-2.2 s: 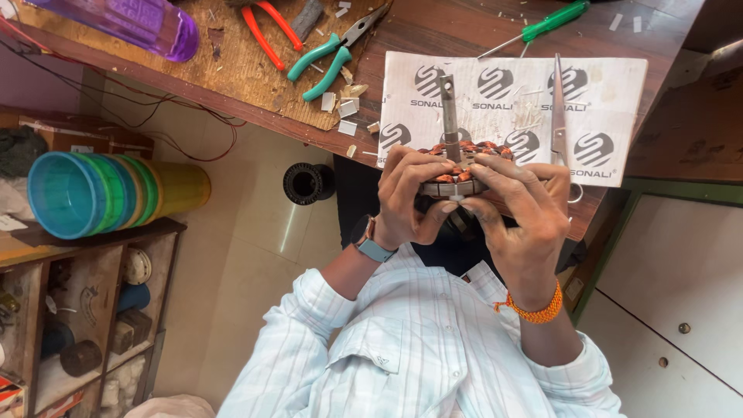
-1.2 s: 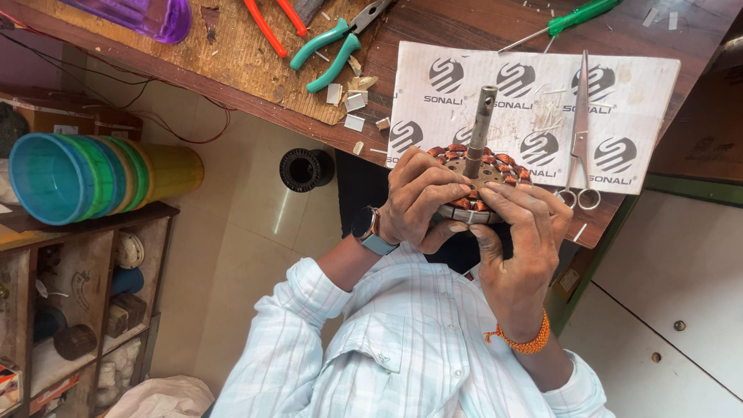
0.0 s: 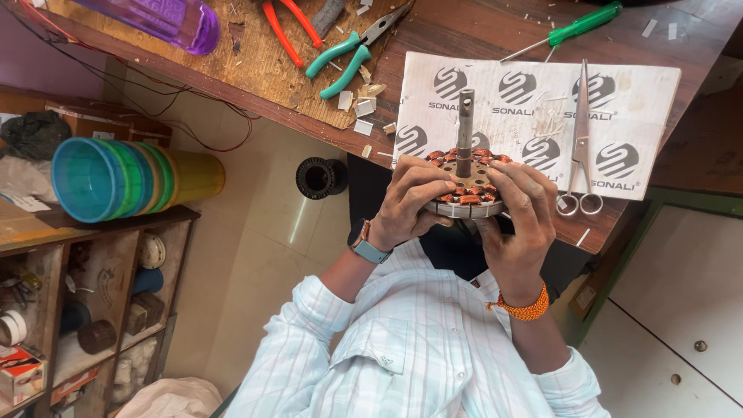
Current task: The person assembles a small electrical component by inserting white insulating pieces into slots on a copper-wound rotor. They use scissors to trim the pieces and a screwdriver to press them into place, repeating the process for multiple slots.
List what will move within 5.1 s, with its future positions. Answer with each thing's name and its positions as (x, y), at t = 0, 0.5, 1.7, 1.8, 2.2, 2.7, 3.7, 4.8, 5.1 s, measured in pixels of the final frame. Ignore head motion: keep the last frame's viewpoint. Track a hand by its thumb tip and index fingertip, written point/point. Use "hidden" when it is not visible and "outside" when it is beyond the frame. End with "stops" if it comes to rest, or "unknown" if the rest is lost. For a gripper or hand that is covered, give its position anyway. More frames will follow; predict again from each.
copper-wound rotor with shaft: (464, 183) (471, 182) (477, 158) (481, 158) (478, 150) (477, 133) (444, 137) (440, 172) (476, 166)
green-handled screwdriver: (563, 34) (563, 34) (563, 34) (563, 34) (563, 34) (563, 34) (563, 34) (563, 34) (583, 51)
left hand: (454, 222)/(449, 186) (463, 208)/(448, 166) (478, 184)/(482, 120) (481, 181)/(482, 125) (482, 174)/(488, 133) (477, 152)/(486, 117) (436, 162)/(441, 140) (433, 168)/(443, 140) (472, 181)/(473, 150)
right hand: (472, 203)/(492, 170) (479, 192)/(506, 149) (510, 180)/(505, 168) (512, 176)/(508, 168) (510, 163)/(503, 160) (512, 142)/(509, 150) (465, 146)/(467, 146) (572, 62)/(544, 58) (552, 56)/(535, 33)

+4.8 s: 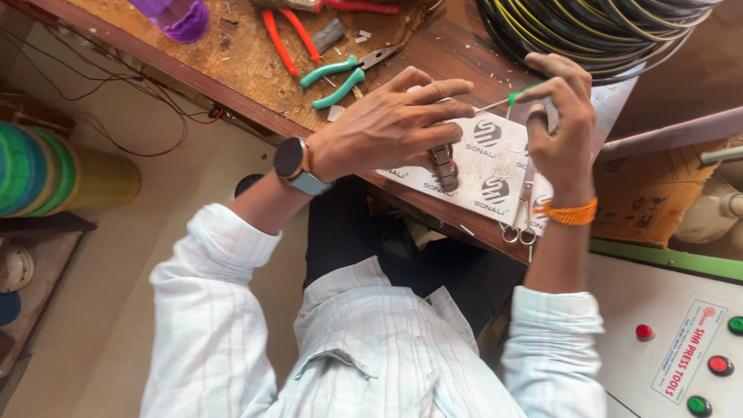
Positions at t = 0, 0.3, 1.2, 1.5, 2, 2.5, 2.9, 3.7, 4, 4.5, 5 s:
copper-wound rotor with shaft: (442, 163) (462, 168) (456, 169) (460, 174) (460, 174) (460, 175) (460, 174) (457, 175) (461, 185) (465, 176) (464, 176)
green-handled screwdriver: (514, 98) (531, 111) (586, 153) (511, 221) (479, 202) (476, 198) (475, 195) (468, 194) stops
left hand: (434, 161)/(455, 136) (453, 181)/(466, 153) (454, 204)/(468, 164) (460, 212)/(461, 175) stops
right hand: (535, 109)/(520, 101) (511, 106)/(505, 86) (597, 138)/(599, 142) (501, 214)/(510, 209) (489, 205)/(491, 199) (492, 205)/(488, 189) (492, 204)/(487, 189) (485, 199)/(482, 188) (493, 196)/(483, 181) (495, 206)/(492, 191) (491, 198)/(484, 188)

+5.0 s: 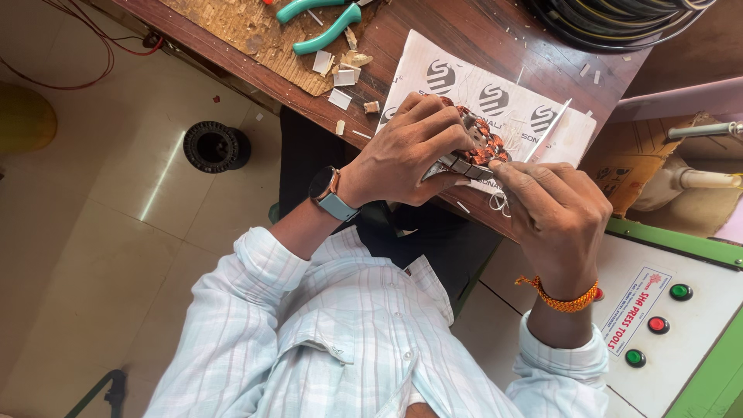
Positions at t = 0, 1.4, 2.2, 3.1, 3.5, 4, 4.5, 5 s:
copper-wound rotor with shaft: (472, 145) (494, 108) (498, 109) (484, 109) stops
green-handled screwdriver: (486, 170) (562, 49) (538, 44) (644, 161) (586, 164) (599, 127) (585, 140) (583, 154)
left hand: (464, 186)/(469, 147) (476, 120)/(500, 79) (485, 129)/(508, 88) (479, 124)/(505, 82) (479, 126)/(511, 83) (479, 128)/(511, 84) (489, 136)/(517, 84) (492, 130)/(512, 85)
right hand: (503, 173)/(499, 162) (511, 150)/(534, 116) (568, 63)/(577, 32) (682, 175)/(682, 145) (574, 153)/(600, 143) (605, 133)/(615, 110) (577, 143)/(605, 117) (570, 157)/(584, 138)

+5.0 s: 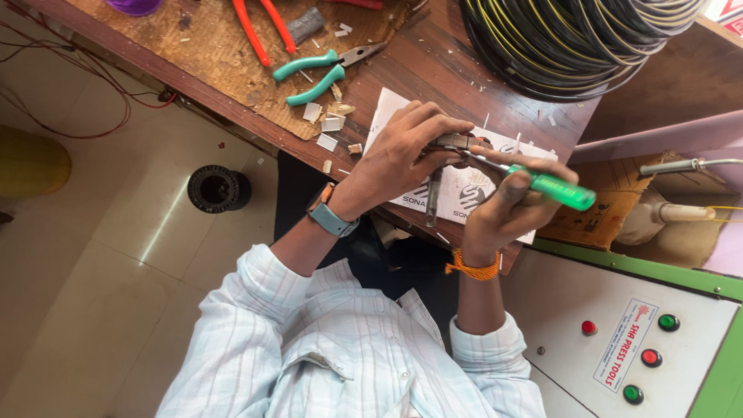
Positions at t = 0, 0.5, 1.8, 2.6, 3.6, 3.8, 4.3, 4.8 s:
copper-wound rotor with shaft: (450, 146) (452, 145) (454, 134) (453, 140) (442, 129) (443, 122) (445, 127) (445, 129)
green-handled screwdriver: (528, 176) (523, 172) (560, 146) (537, 155) (481, 96) stops
left hand: (457, 160)/(470, 123) (456, 160)/(468, 120) (451, 140)/(461, 102) (458, 147)/(485, 113) (460, 142)/(472, 103) (457, 131)/(468, 94) (457, 136)/(466, 98) (456, 135)/(477, 94)
right hand: (518, 179)/(532, 164) (513, 171)/(522, 162) (578, 148)/(572, 130) (514, 145)/(525, 145) (470, 149)/(485, 121) (463, 147)/(473, 118) (477, 152)/(476, 130) (467, 137)/(475, 129)

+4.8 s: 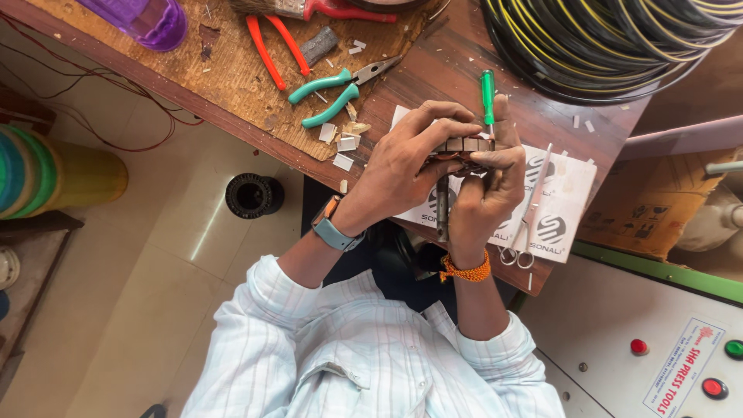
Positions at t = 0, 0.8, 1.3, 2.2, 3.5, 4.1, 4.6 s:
copper-wound rotor with shaft: (457, 151) (438, 169) (437, 171) (454, 176) (455, 135) stops
left hand: (458, 168)/(475, 127) (441, 197)/(459, 142) (434, 183)/(453, 146) (453, 196)/(459, 159) (228, 176)/(218, 161) (310, 155)/(312, 149) (306, 86)/(305, 72)
right hand: (475, 165)/(480, 160) (470, 171)/(463, 174) (455, 169)/(453, 182) (469, 190)/(475, 186) (513, 221)/(533, 217) (543, 215)/(560, 221) (521, 223)/(532, 218)

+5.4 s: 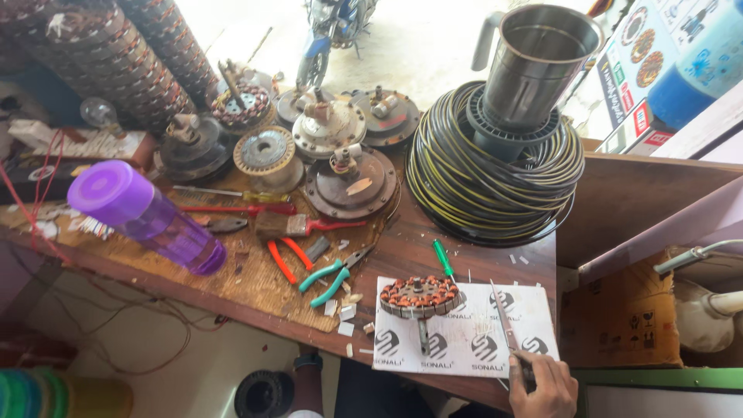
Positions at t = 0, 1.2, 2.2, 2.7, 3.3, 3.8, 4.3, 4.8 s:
steel scissors: (510, 337) (510, 337) (524, 384) outside outside outside outside outside
left hand: (311, 310)/(293, 296) outside outside outside outside outside outside outside/(442, 416)
right hand: (514, 362)/(520, 357) outside outside outside outside outside outside outside

